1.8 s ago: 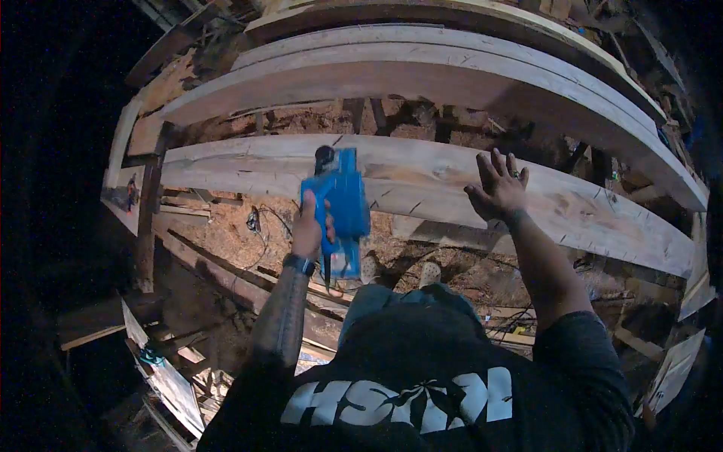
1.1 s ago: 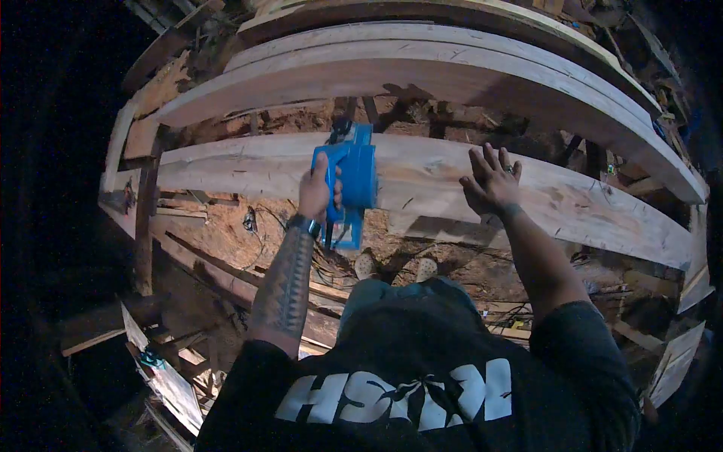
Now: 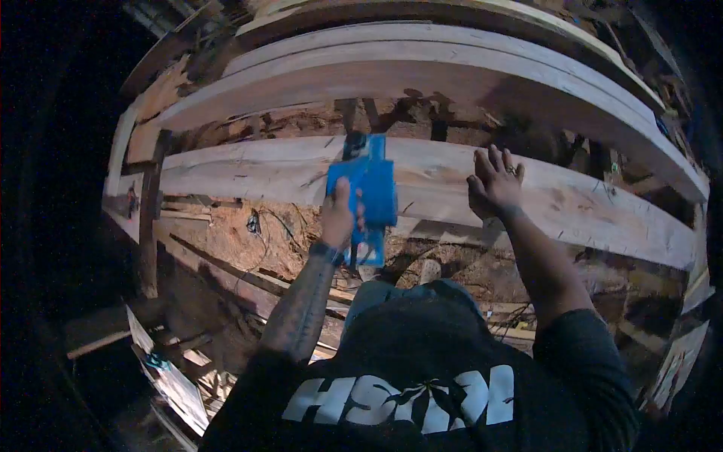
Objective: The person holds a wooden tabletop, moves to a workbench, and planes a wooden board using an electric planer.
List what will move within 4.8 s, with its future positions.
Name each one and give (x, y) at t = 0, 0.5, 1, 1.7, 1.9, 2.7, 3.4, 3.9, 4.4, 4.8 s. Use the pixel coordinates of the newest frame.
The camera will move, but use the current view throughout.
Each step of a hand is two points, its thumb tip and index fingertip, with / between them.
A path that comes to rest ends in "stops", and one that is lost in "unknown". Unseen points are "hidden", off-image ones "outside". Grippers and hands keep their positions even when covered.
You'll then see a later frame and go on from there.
blue electric planer: (364, 197) (336, 225) (322, 213) (322, 201) (327, 195) (341, 168) (362, 174) (370, 164) (351, 168) (298, 190)
left hand: (342, 178)/(359, 198) (314, 209)/(330, 226) (303, 206)/(321, 218) (297, 188)/(316, 203) (300, 185)/(318, 201) (318, 153)/(334, 172) (340, 159)/(356, 179) (354, 153)/(367, 174) (336, 156)/(347, 174) (280, 187)/(295, 201)
right hand: (473, 177)/(482, 150) (490, 177)/(505, 149) (409, 67)/(409, 32) stops

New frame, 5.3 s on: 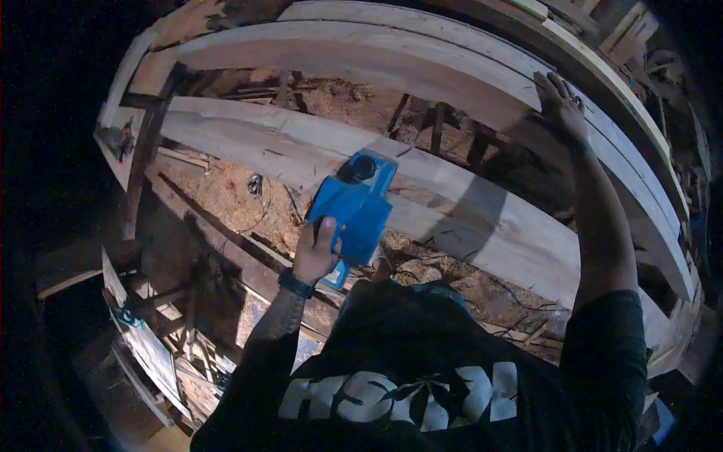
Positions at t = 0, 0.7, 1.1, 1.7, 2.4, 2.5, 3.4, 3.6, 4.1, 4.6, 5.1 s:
blue electric planer: (354, 214) (322, 195) (311, 195) (301, 176) (282, 182) (284, 192) (317, 166) (312, 196) (330, 180) (356, 171) (366, 186)
left hand: (336, 214)/(344, 227) (302, 190)/(313, 207) (292, 189)/(305, 205) (277, 165)/(293, 183) (254, 172)/(273, 188) (253, 187)/(272, 202) (295, 150)/(309, 172) (289, 182)/(305, 202) (308, 162)/(321, 184) (336, 155)/(347, 180) (347, 169)/(357, 191)

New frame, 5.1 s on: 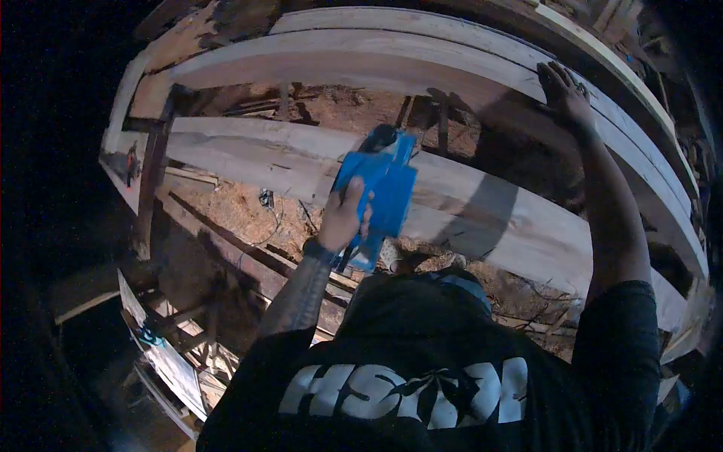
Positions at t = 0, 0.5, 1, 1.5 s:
blue electric planer: (377, 195) (372, 213) (382, 233) (405, 238)
left hand: (356, 181)/(369, 201) (349, 206)/(364, 224) (359, 228)/(373, 244) (385, 231)/(397, 247)

